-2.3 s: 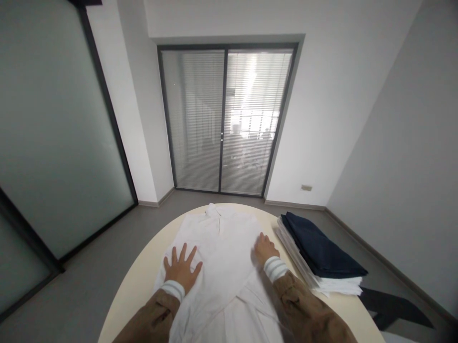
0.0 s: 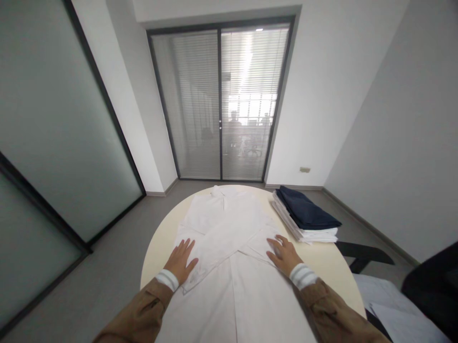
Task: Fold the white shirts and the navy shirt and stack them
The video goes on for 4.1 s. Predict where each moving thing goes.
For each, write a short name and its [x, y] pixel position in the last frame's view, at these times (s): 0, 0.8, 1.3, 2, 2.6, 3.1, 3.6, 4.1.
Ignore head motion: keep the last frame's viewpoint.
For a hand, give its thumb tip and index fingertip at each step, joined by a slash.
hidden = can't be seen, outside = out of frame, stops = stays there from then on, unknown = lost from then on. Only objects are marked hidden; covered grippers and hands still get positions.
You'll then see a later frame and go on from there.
white shirt: [233, 259] [230, 258] [228, 255] [238, 249] [240, 251] [242, 253] [243, 257] [244, 257]
left hand: [194, 260]/[193, 243] [185, 243]/[180, 232] [189, 224]/[184, 222] [219, 218]/[217, 213] [215, 237]/[213, 239] [212, 246]/[216, 235] [215, 249]/[217, 232] [215, 251]/[213, 230]
right hand: [269, 252]/[268, 239] [224, 259]/[224, 238] [212, 264]/[211, 244] [214, 269]/[208, 257] [217, 269]/[207, 259] [234, 266]/[225, 265] [236, 268]/[229, 264] [233, 278]/[229, 266]

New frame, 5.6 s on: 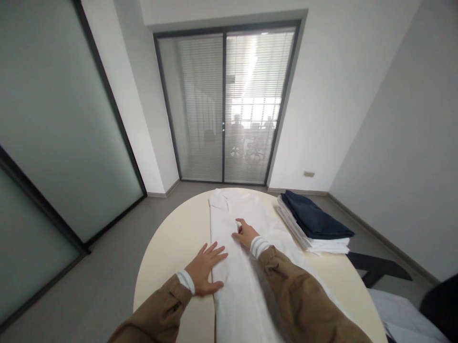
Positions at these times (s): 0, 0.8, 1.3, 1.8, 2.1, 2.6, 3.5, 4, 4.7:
white shirt: [248, 265] [246, 263] [246, 265] [244, 263] [243, 262] [236, 258] [235, 262] [234, 262] [238, 258]
left hand: [220, 288]/[228, 255] [234, 319]/[242, 272] [231, 271]/[234, 248] [232, 269]/[237, 248] unknown
right hand: [234, 235]/[236, 222] [238, 254]/[239, 236] [265, 243]/[268, 230] unknown

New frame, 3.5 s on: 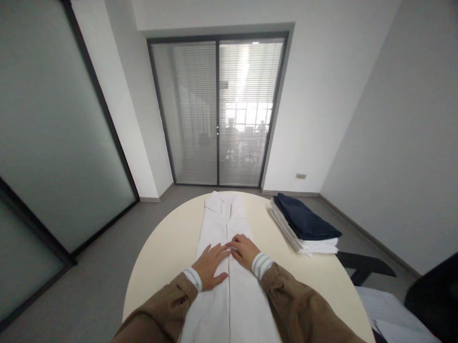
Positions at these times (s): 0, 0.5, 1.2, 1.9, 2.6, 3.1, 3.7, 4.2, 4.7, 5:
white shirt: [228, 267] [227, 266] [231, 262] [226, 247] [224, 240] [223, 241] [228, 243] [230, 238] [225, 259] [225, 265]
left hand: [224, 277]/[231, 254] [222, 275]/[229, 250] [237, 290]/[235, 270] [240, 293]/[244, 262] [237, 286]/[243, 264] [236, 273]/[243, 263] [239, 286]/[244, 260] [206, 229]/[210, 226] [197, 229]/[207, 236] [209, 243]/[211, 246]
right hand: [233, 252]/[226, 246] [231, 253]/[227, 245] [239, 246]/[233, 239] [234, 213]/[238, 207] [211, 214]/[209, 207] [220, 205]/[220, 201] [243, 201]/[243, 201] [241, 200]/[246, 201] [247, 259]/[249, 253] [252, 275]/[240, 260]

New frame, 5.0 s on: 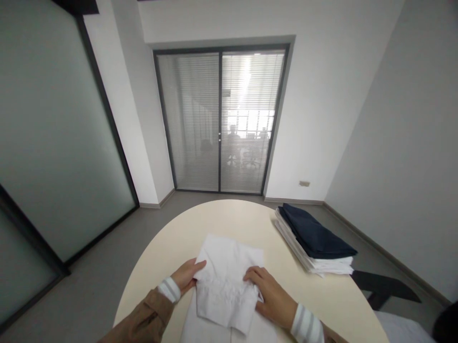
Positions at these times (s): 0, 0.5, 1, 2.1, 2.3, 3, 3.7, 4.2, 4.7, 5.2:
white shirt: [228, 288] [233, 275] [232, 280] [238, 282] [239, 289] [237, 275] [236, 287] [238, 292] stops
left hand: [209, 262]/[212, 263] [215, 243]/[214, 242] [216, 266]/[217, 265] [217, 260]/[219, 256] [214, 274]/[218, 277] [213, 263]/[210, 251] [212, 270]/[213, 266] [218, 287]/[218, 272] [217, 240]/[213, 245] [215, 243]/[213, 236]
right hand: [257, 301]/[244, 283] [260, 268]/[249, 256] [266, 272]/[254, 267] [257, 278]/[260, 274] [264, 286]/[268, 286] [265, 290]/[256, 279] [266, 318]/[258, 304] [268, 251]/[267, 244] [261, 253]/[260, 238] [256, 251]/[252, 233]

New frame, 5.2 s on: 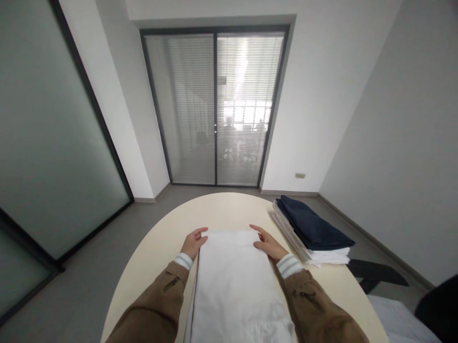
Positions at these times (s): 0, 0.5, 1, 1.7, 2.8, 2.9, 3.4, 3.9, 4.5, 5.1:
white shirt: [235, 286] [231, 282] [232, 281] [232, 283] [235, 278] [236, 280] [237, 263] [236, 256] [236, 248] [235, 250]
left hand: [211, 237]/[209, 230] [207, 231]/[206, 227] [206, 228]/[204, 222] [207, 227]/[204, 224] [211, 247]/[207, 236] [213, 250]/[207, 245] [217, 250]/[211, 232] [215, 257]/[215, 240] [219, 266]/[217, 248] [217, 273]/[217, 257]
right hand: [254, 244]/[249, 226] [252, 233]/[249, 226] [253, 235]/[253, 224] [255, 231]/[253, 228] [255, 236]/[260, 226] [256, 242]/[262, 237] [256, 240]/[263, 244] [257, 252]/[268, 259] [257, 251]/[256, 234] [257, 266]/[249, 251]

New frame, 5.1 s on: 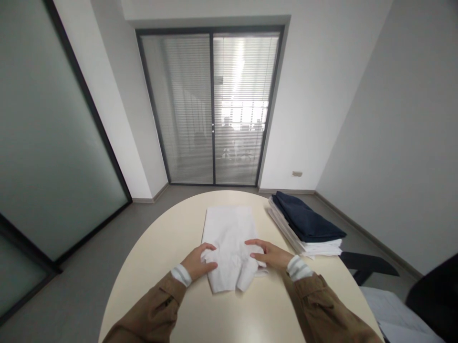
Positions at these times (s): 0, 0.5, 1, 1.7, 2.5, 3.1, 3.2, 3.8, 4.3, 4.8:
white shirt: [230, 244] [229, 239] [230, 241] [230, 232] [229, 233] [230, 234] [230, 235] [229, 233] [226, 257] [226, 262]
left hand: [214, 266]/[214, 251] [214, 262]/[216, 244] [210, 267]/[213, 253] [212, 244]/[209, 237] [205, 261]/[211, 256] [212, 269]/[214, 263] [216, 265]/[215, 263] [217, 264]/[219, 245] [232, 275]/[234, 252] [219, 294]/[232, 264]
right hand: [251, 258]/[245, 245] [249, 252]/[244, 235] [251, 261]/[247, 246] [251, 245]/[250, 230] [250, 257]/[246, 247] [254, 267]/[248, 261] [249, 266]/[249, 262] [234, 259]/[232, 242] [242, 261]/[235, 258] [261, 230]/[258, 222]

